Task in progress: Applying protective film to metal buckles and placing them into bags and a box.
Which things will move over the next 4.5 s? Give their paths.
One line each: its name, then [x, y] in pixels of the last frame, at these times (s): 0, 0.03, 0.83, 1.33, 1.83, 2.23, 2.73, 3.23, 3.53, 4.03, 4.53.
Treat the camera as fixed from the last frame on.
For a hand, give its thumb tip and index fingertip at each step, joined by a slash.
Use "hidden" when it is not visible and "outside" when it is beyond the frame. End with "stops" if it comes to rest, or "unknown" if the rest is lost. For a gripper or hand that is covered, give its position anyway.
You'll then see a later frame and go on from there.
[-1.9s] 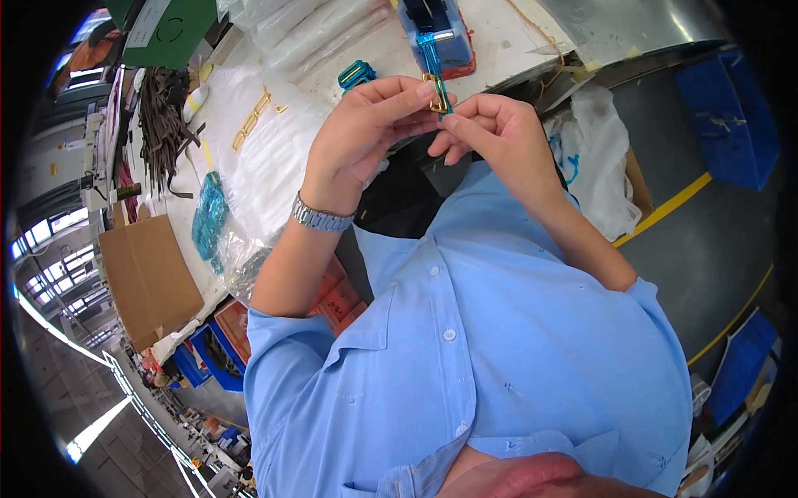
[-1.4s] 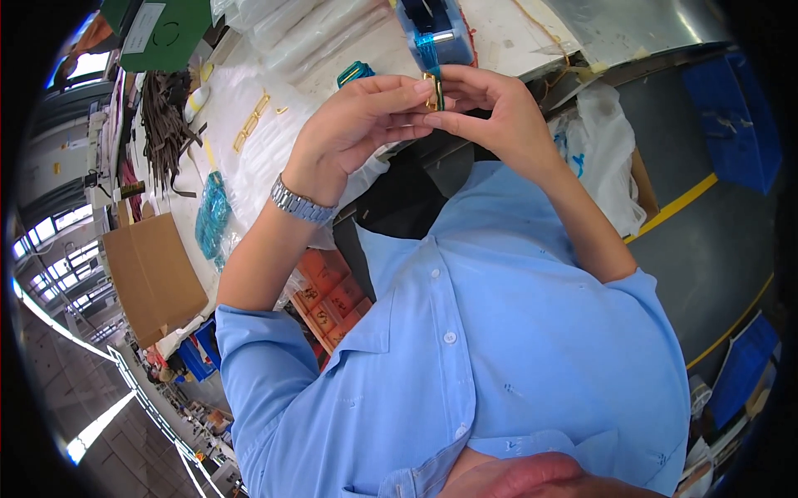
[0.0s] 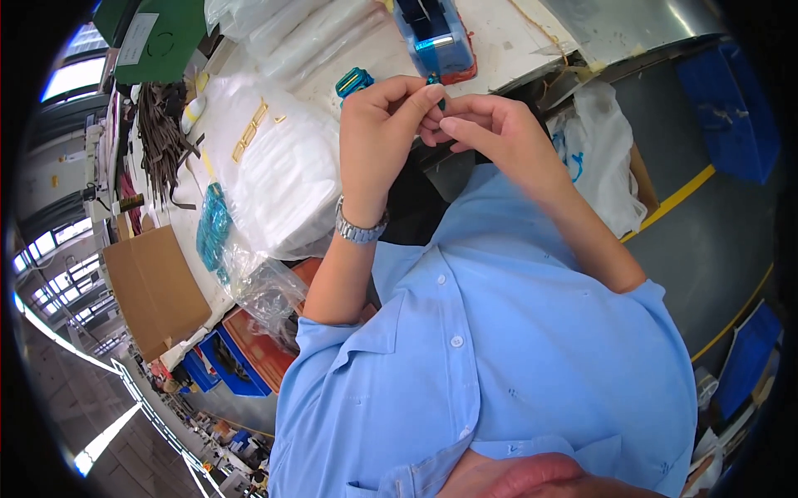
gold metal buckle: [436, 93] [435, 91] [425, 77] [426, 77] [430, 83] [440, 95] [437, 97] [438, 83] [438, 75] [433, 71] [444, 114]
blue protective film strip: [429, 61] [428, 60] [428, 50] [426, 51] [429, 62] [430, 65] [432, 68] [431, 60] [433, 56] [429, 53] [423, 45]
left hand: [438, 90]/[440, 98] [437, 85]/[439, 97] [414, 62]/[416, 79] [408, 71]/[410, 85] [432, 109]/[417, 93] [444, 118]/[436, 110] [436, 118]/[433, 110] [435, 100]/[436, 93] [436, 84]/[444, 86] [434, 77]/[444, 87] [435, 119]/[447, 131]
right hand: [446, 121]/[435, 113] [446, 120]/[436, 108] [425, 99]/[419, 66] [430, 100]/[432, 63] [431, 103]/[430, 81] [440, 113]/[434, 88] [437, 108]/[435, 95] [434, 86]/[432, 90] [451, 82]/[444, 88] [449, 88]/[441, 72] [447, 138]/[438, 98]

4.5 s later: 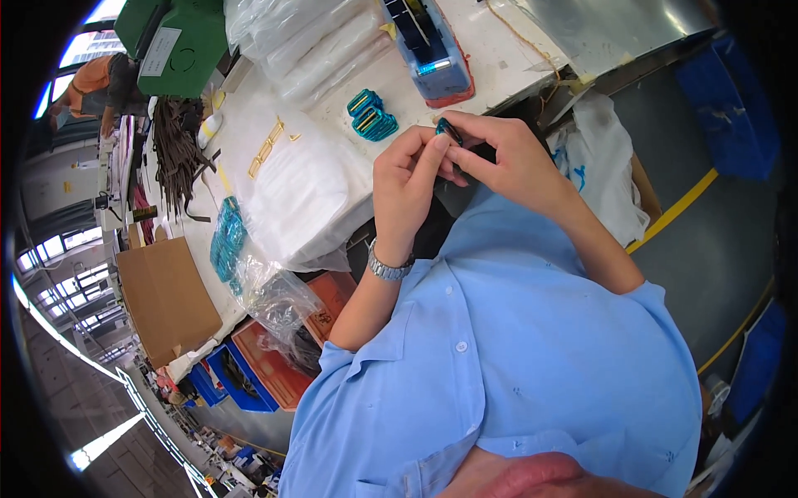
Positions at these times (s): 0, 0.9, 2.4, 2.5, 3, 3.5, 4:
gold metal buckle: [449, 132] [413, 151] [368, 115] stops
gold metal buckle: [293, 137] [293, 137] [284, 117] [284, 117] [266, 126] [433, 171] [452, 177]
blue protective film strip: [426, 68] [426, 68] [432, 68] [433, 67] [428, 62] [447, 135] [446, 127]
left hand: [440, 136]/[452, 147] [422, 167]/[403, 141] [297, 137]/[295, 133] [293, 137]/[291, 132] [261, 136]/[264, 130] [417, 174]/[423, 167] [438, 172]/[443, 174]
right hand: [452, 153]/[443, 117] [423, 142]/[422, 144] [428, 58]/[447, 61] [429, 62]/[443, 62] [426, 62]/[433, 63] [465, 186]/[464, 191] [466, 190]/[456, 186]

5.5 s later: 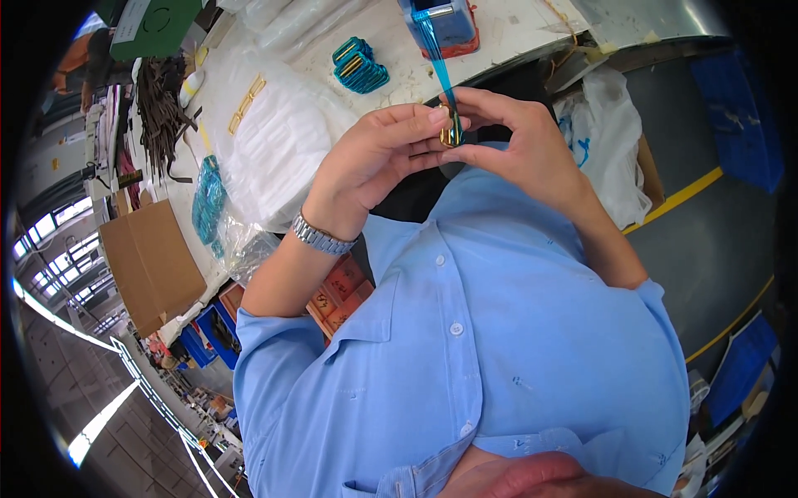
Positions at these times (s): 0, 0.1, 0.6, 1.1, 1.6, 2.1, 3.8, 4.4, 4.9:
gold metal buckle: [450, 127] [451, 126] [448, 106] [444, 99] [436, 73] [429, 61] [421, 114] [424, 131] [351, 74]
blue protective film strip: [438, 65] [437, 62] [435, 54] [433, 54] [428, 35] [425, 29] [425, 15] stops
left hand: [432, 108]/[450, 117] [432, 104]/[452, 113] [438, 112]/[443, 118] [442, 122]/[440, 111] [429, 65]/[432, 81] [420, 45]/[420, 69] [408, 124]/[424, 118] [417, 142]/[406, 108] [363, 92]/[341, 73]
right hand: [457, 157]/[444, 94] [453, 151]/[442, 89] [439, 130]/[439, 101] [441, 112]/[438, 106] [452, 107]/[442, 100] [429, 86]/[424, 46] [443, 102]/[423, 86] [439, 119]/[436, 125] [431, 88]/[416, 98]

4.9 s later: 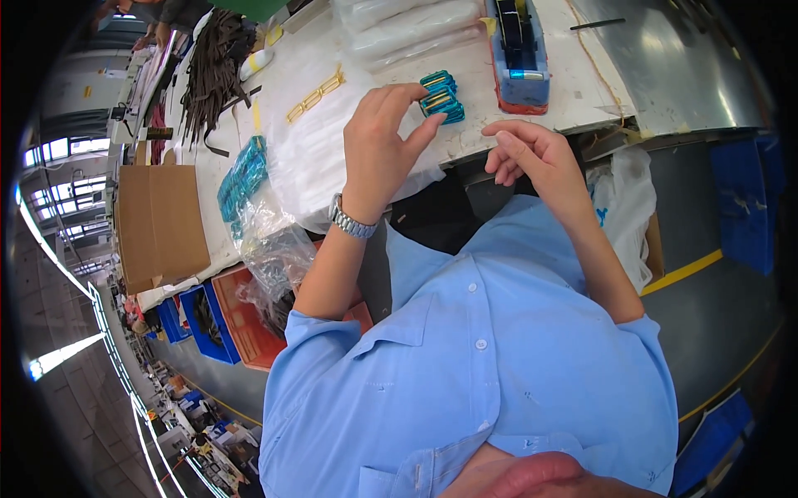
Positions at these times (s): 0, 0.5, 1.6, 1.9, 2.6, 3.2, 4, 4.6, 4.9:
gold metal buckle: [333, 82] [333, 82] [316, 61] [373, 74] [506, 163] [501, 156] [509, 156] stops
blue protective film strip: [516, 73] [516, 73] [520, 74] [512, 69] [516, 114] [515, 118] [514, 111] stops
left hand: [440, 121]/[427, 98] [367, 91]/[359, 84] [307, 66]/[313, 64] [358, 79]/[367, 74] [500, 159]/[496, 167] [504, 155]/[498, 164] [513, 156]/[509, 160] [500, 150]/[508, 153] [501, 140]/[512, 153]
right hand: [503, 136]/[485, 140] [553, 117]/[537, 110] [526, 65]/[525, 69] [517, 64]/[517, 66] [519, 179]/[514, 180] [519, 183]/[512, 177] [511, 178]/[505, 172] [520, 199]/[510, 180] [513, 183]/[518, 131]

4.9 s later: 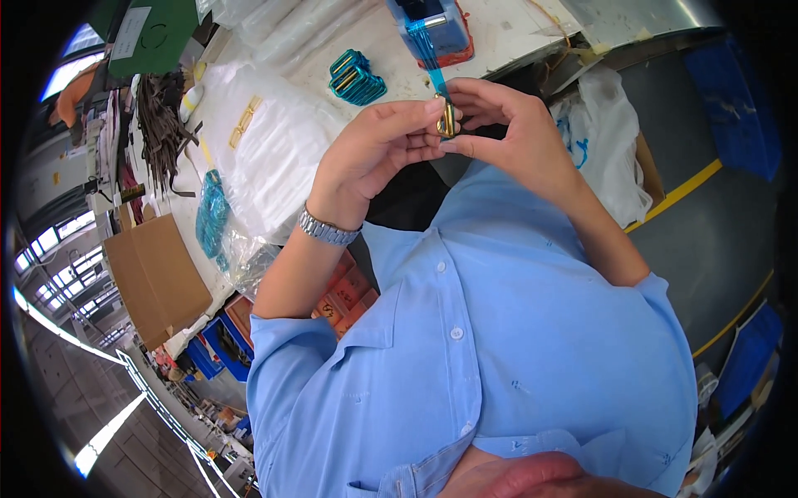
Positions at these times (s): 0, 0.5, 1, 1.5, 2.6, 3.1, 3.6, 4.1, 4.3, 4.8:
gold metal buckle: [446, 118] [446, 106] [438, 93] [426, 71] [434, 82] [427, 94] [426, 71] [425, 64] [425, 82] [424, 126]
blue protective film strip: [431, 63] [432, 53] [425, 51] [419, 38] [427, 50] [422, 54] [418, 42] [419, 42] [417, 34] [417, 34]
left hand: [427, 103]/[449, 112] [441, 86]/[455, 108] [444, 118]/[442, 102] [430, 67]/[432, 85] [418, 68]/[421, 95] [410, 68]/[417, 91] [413, 55]/[409, 79] [429, 94]/[426, 80] [443, 104]/[445, 96] [429, 133]/[438, 128]
right hand: [454, 144]/[446, 86] [446, 129]/[441, 83] [441, 114]/[435, 85] [448, 103]/[435, 78] [440, 104]/[432, 61] [431, 115]/[427, 75] [424, 100]/[419, 63] [426, 79]/[417, 65] [445, 96]/[437, 90] [445, 122]/[431, 108]

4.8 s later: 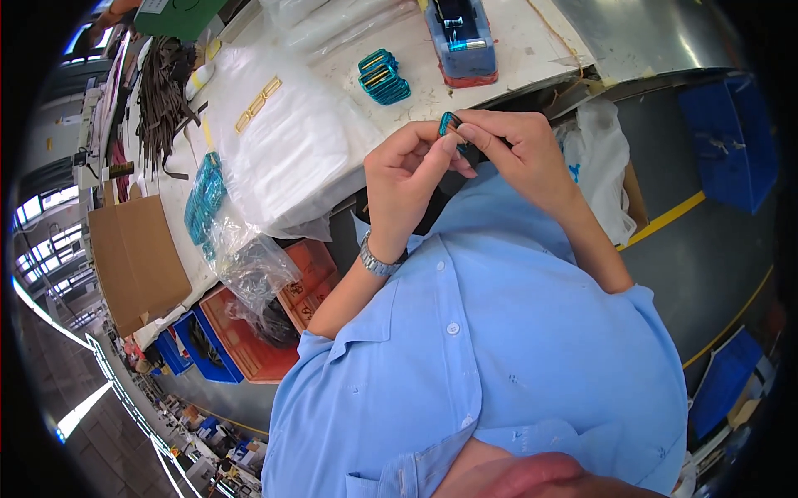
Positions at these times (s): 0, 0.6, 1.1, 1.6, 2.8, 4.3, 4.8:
gold metal buckle: [453, 129] [441, 148] [373, 73] stops
gold metal buckle: [271, 87] [271, 87] [271, 87] [271, 87] [411, 115] [471, 136] [472, 137]
blue protective film strip: [458, 46] [458, 46] [458, 46] [458, 46] [466, 96] [463, 87] [461, 85]
left hand: [452, 138]/[459, 135] [433, 159]/[439, 125] [377, 83]/[361, 64] [259, 88]/[258, 87] [378, 111]/[395, 107] [470, 142]/[471, 145] [475, 143]/[472, 138]
right hand: [468, 130]/[453, 116] [451, 138]/[447, 146] [454, 116]/[439, 112] [515, 33]/[507, 25] [480, 153]/[479, 162] [477, 159]/[466, 150] [478, 163]/[466, 150]

